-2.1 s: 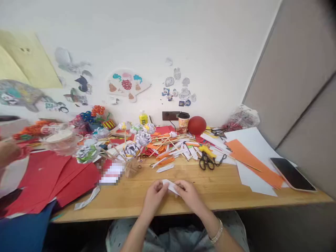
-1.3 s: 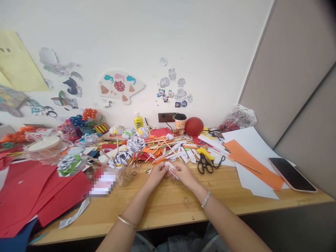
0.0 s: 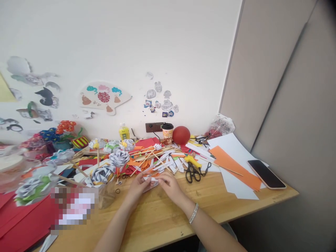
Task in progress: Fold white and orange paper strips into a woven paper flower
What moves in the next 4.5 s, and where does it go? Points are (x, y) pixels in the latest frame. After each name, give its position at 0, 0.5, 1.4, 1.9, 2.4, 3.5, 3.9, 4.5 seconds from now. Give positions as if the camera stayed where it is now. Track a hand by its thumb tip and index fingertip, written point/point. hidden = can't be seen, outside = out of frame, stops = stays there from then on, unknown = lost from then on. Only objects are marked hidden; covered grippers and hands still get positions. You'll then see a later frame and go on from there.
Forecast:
folded white paper strip: (151, 183) (186, 154) hidden hidden hidden hidden hidden hidden
folded white paper strip: hidden hidden hidden hidden hidden hidden (167, 155) (171, 165)
left hand: (152, 177)/(152, 174) (148, 176)/(147, 176) (150, 171)/(151, 175) (146, 171)/(147, 172) (141, 171)/(143, 173) (154, 167)/(155, 168) (148, 165)/(150, 167) (148, 168)/(150, 169)
right hand: (159, 180)/(155, 178) (191, 158)/(188, 155) (163, 160)/(161, 162) (168, 152)/(165, 154) (164, 158)/(162, 158) (155, 166)/(155, 165) (169, 155)/(168, 156) (171, 155)/(168, 157)

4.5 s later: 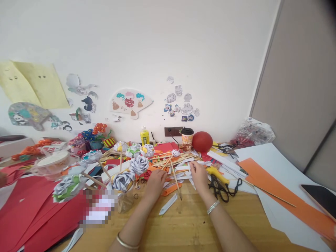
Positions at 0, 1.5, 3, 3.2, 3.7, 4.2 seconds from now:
bunch of folded white paper strips: hidden hidden (180, 168) (181, 168) (171, 173) (171, 175)
left hand: (166, 174)/(169, 176) (157, 174)/(160, 172) (154, 166)/(154, 162) (157, 166)/(158, 164) (172, 173)/(171, 169) (172, 175)/(172, 178)
right hand: (192, 164)/(188, 165) (178, 171)/(174, 170) (183, 169)/(179, 168) (185, 171)/(180, 168) (173, 173)/(172, 172) (173, 173)/(172, 174)

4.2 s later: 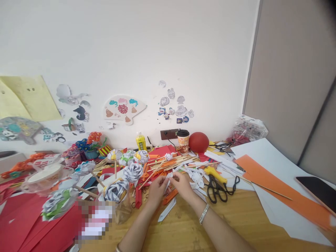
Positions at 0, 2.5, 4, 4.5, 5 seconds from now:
bunch of folded white paper strips: (169, 179) (175, 183) (171, 178) (155, 175) (159, 177)
left hand: (169, 179)/(170, 182) (145, 176)/(149, 175) (174, 183)/(176, 185) (158, 176)/(157, 180) unknown
right hand: (171, 177)/(169, 179) (177, 170)/(179, 178) (173, 174)/(171, 172) (169, 190)/(167, 190) (168, 193)/(167, 190)

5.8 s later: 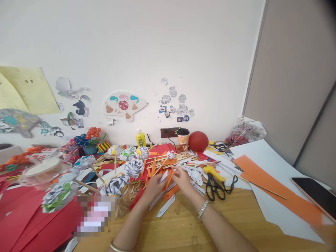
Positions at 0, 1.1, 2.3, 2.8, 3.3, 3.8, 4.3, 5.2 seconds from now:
bunch of folded white paper strips: (164, 176) (170, 180) (169, 178) (167, 177) (169, 177) (167, 176) (161, 172) (157, 170)
left hand: (167, 179)/(167, 182) (170, 184)/(171, 186) (171, 176)/(174, 183) (168, 175)/(170, 181) (174, 182)/(175, 186) (170, 176)/(168, 183) (164, 172)/(164, 178) (160, 168)/(162, 176)
right hand: (173, 175)/(171, 168) (175, 170)/(177, 170) (173, 174)/(173, 175) (170, 173)/(168, 167) (172, 171)/(170, 166) (172, 171)/(170, 166) (189, 169)/(187, 169) (166, 179)/(166, 181)

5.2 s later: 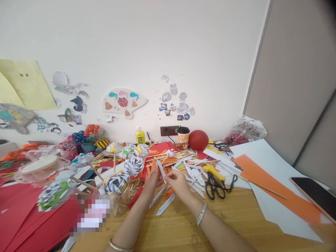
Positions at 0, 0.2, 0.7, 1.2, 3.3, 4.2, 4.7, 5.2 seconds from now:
bunch of folded white paper strips: (157, 168) (155, 167) (163, 173) (167, 176) (167, 175) (167, 176) (167, 180) (158, 172)
left hand: (160, 166)/(162, 175) (158, 166)/(162, 171) (165, 170)/(165, 177) (168, 173)/(169, 179) (167, 170)/(171, 169) (169, 172)/(169, 179) (171, 174)/(172, 183) (162, 170)/(159, 178)
right hand: (166, 177)/(166, 179) (167, 178)/(166, 180) (166, 179)/(166, 183) (168, 172)/(168, 173) (169, 173)/(168, 175) (170, 171)/(166, 165) (169, 170)/(165, 167) (176, 179)/(171, 181)

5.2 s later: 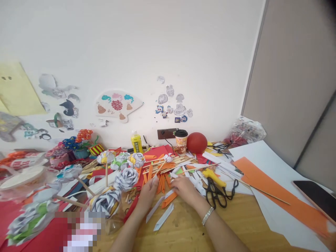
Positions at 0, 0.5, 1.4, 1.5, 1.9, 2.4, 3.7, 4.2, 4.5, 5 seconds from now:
bunch of folded white paper strips: (155, 181) (154, 182) (157, 180) (157, 180) (159, 181) (158, 183) (160, 185) (154, 183) (150, 182) (154, 181)
left hand: (159, 178)/(156, 187) (161, 180)/(157, 188) (163, 179)/(162, 186) stops
right hand: (174, 187)/(170, 189) (181, 179)/(179, 178) (167, 184)/(164, 184) (166, 186)/(163, 185) (166, 184)/(167, 179) (165, 185)/(167, 185) (164, 183)/(164, 177) (169, 187)/(162, 184) (166, 188)/(164, 190) (170, 180)/(167, 178)

